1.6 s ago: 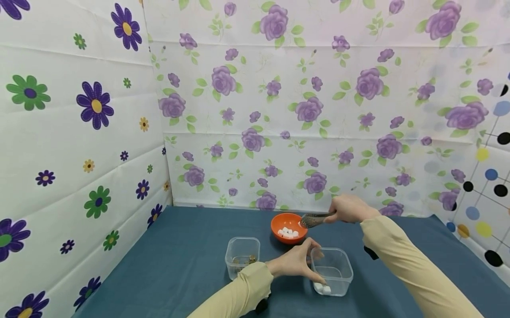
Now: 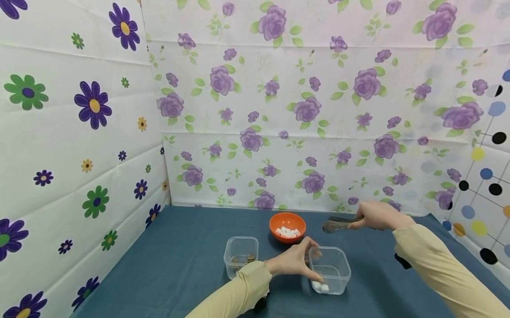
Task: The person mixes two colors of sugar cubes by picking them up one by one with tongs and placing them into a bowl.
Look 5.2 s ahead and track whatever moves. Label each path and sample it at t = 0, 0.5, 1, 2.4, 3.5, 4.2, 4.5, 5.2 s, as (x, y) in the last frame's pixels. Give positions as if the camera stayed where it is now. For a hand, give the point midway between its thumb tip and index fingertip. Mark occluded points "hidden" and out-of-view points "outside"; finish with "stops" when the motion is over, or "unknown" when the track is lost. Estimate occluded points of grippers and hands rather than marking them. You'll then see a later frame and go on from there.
metal tongs: (342, 224) (350, 230) (350, 239) (337, 263) (339, 265) (340, 266) (342, 262) (350, 249)
white sugar cube: (324, 288) (324, 288) (324, 288) (324, 288) (325, 285) (326, 280) (327, 272) (330, 258)
right hand: (351, 227) (362, 233) (361, 241) (347, 260) (347, 263) (348, 264) (353, 259) (363, 250)

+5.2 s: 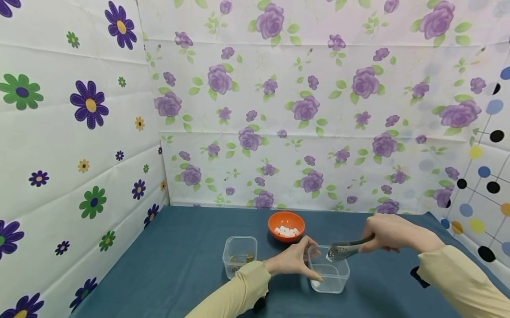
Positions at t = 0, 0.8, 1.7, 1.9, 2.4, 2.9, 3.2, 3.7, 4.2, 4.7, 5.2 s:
metal tongs: (349, 248) (342, 228) (315, 219) (315, 219) (315, 220) (325, 219) (335, 221) (343, 224) (346, 237) (340, 258) (335, 262)
white sugar cube: (329, 257) (322, 234) (300, 224) (298, 226) (295, 231) hidden hidden hidden hidden hidden hidden
right hand: (361, 249) (354, 229) (324, 221) (323, 222) (323, 222) (334, 223) (345, 226) (348, 231) (352, 243) (345, 261) (345, 264)

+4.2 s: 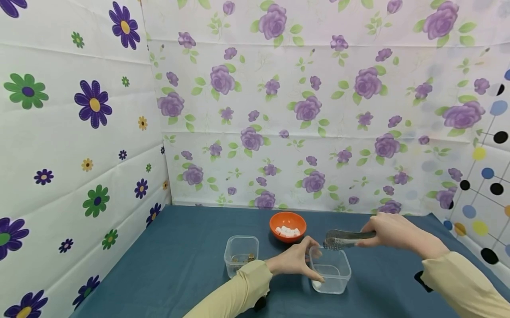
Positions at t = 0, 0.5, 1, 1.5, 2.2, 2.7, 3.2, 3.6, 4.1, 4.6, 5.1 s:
metal tongs: (347, 238) (341, 259) (337, 262) (334, 263) (335, 265) (349, 259) (351, 238) (345, 227) (331, 218) (320, 217) (318, 219)
white sugar cube: (316, 284) (316, 284) (316, 284) (316, 284) (318, 277) (327, 267) (329, 242) (324, 231) (313, 222) (303, 220) (301, 222)
right hand: (354, 243) (347, 261) (347, 265) (341, 266) (344, 266) (355, 261) (357, 243) (356, 231) (342, 220) (330, 220) (326, 221)

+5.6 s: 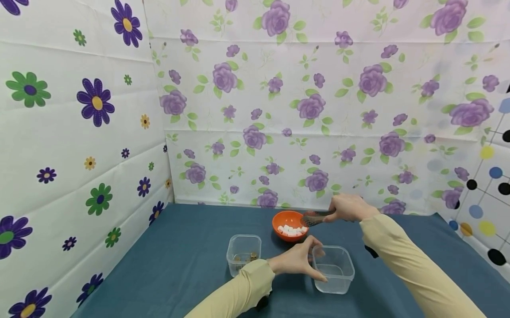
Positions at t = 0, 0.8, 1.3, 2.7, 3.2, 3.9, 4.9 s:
metal tongs: (319, 218) (333, 213) (337, 216) (339, 225) (323, 229) (301, 237) (274, 238)
left hand: (317, 257) (318, 257) (319, 256) (287, 229) (255, 224) (235, 237) (238, 243)
right hand: (326, 221) (338, 222) (340, 225) (340, 227) (327, 233) (306, 242) (283, 244)

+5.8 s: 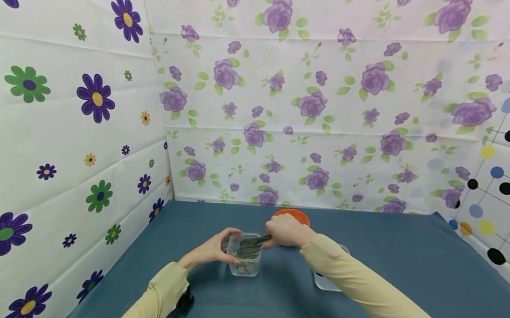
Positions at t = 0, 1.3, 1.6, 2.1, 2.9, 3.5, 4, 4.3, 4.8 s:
metal tongs: (254, 244) (249, 247) (250, 247) (254, 241) (257, 237) (261, 234) (280, 224) (295, 218) (306, 215)
brown sugar cube: hidden hidden (239, 257) (242, 250) (244, 245) (246, 241) (264, 230) (279, 224) (292, 220)
right hand: (264, 245) (256, 243) (256, 243) (266, 240) (269, 237) (276, 232) (294, 227) (306, 222) (317, 215)

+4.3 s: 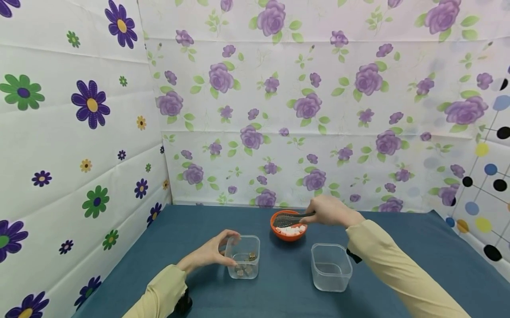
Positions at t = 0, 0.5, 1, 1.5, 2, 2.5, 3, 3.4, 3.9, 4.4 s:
metal tongs: (292, 219) (303, 216) (303, 218) (304, 219) (287, 220) (261, 234) (250, 247) (249, 251) (249, 250) (255, 241)
brown sugar cube: (277, 225) (290, 222) (290, 224) hidden hidden hidden hidden hidden hidden hidden
right hand: (303, 223) (314, 216) (313, 219) (312, 218) (297, 220) (270, 233) (259, 246) (257, 249) (258, 249) (265, 240)

